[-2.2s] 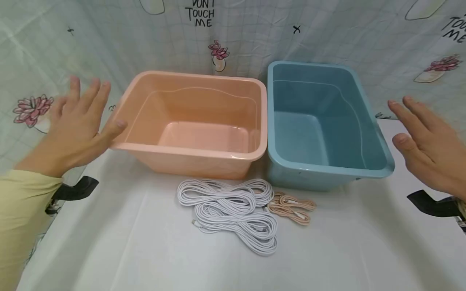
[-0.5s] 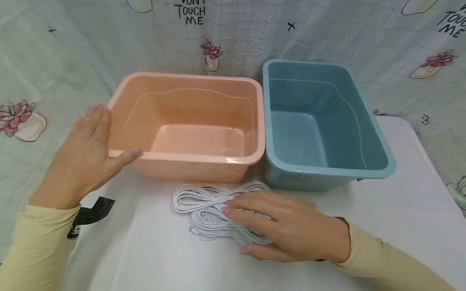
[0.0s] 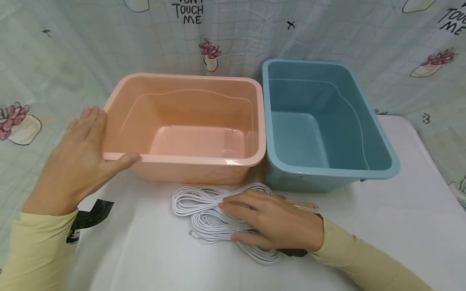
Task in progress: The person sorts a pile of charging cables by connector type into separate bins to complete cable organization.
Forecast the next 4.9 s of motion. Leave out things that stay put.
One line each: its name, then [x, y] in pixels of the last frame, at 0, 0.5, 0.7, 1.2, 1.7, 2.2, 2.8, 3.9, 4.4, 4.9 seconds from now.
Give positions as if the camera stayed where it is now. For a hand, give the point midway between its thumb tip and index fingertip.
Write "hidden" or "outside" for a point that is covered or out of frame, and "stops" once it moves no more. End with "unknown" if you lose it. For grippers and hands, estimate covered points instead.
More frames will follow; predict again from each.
right hand: [225, 225] [228, 219] [231, 215] [235, 217] [233, 226] [229, 221] [209, 206] [211, 203] stops

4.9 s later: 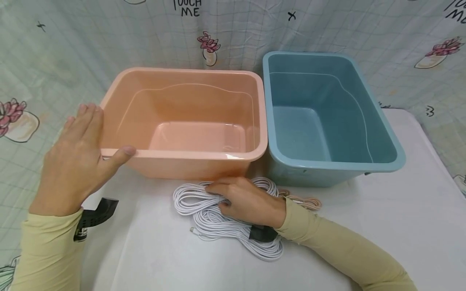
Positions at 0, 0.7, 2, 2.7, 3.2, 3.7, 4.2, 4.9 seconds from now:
white coiled charging cable: [214, 200] [215, 203] [211, 203] [209, 206] [206, 206] [206, 198] [207, 177] [199, 125]
right hand: [212, 197] [208, 205] [206, 204] [204, 206] [201, 207] [202, 200] [201, 179] [195, 123]

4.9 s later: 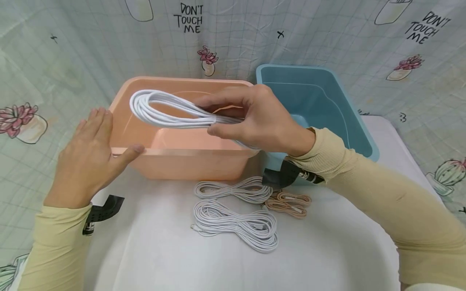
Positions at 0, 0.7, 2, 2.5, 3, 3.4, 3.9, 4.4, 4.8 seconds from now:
white coiled charging cable: [206, 120] [200, 91] [192, 99] [194, 101] [201, 143] stops
right hand: [202, 120] [194, 89] [185, 98] [188, 100] [188, 97] [186, 99] [187, 101] [189, 109] [195, 128]

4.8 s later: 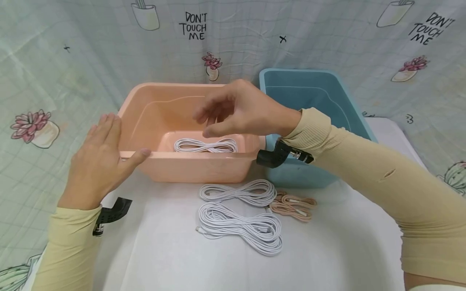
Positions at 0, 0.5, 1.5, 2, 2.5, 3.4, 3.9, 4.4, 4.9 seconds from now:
right hand: [199, 130] [203, 179] [218, 224] [225, 229] [226, 228] [230, 224] stops

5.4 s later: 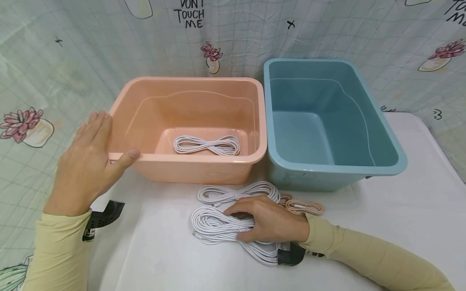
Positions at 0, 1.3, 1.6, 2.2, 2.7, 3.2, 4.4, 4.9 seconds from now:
white coiled charging cable: [235, 225] [235, 224] [235, 225] [234, 225] [232, 226] [232, 223] [227, 218] [226, 217]
right hand: [229, 227] [230, 225] [229, 226] [229, 226] [228, 227] [228, 224] [224, 216] [224, 213]

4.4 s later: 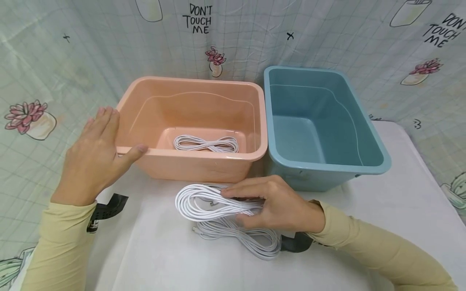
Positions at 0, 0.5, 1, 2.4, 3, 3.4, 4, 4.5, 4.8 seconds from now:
white coiled charging cable: [234, 208] [235, 204] [235, 191] [236, 147] [230, 126] [225, 112] [218, 93] [213, 86] [208, 87]
right hand: [227, 209] [229, 205] [228, 192] [227, 147] [222, 126] [216, 111] [211, 90] [207, 82] [204, 85]

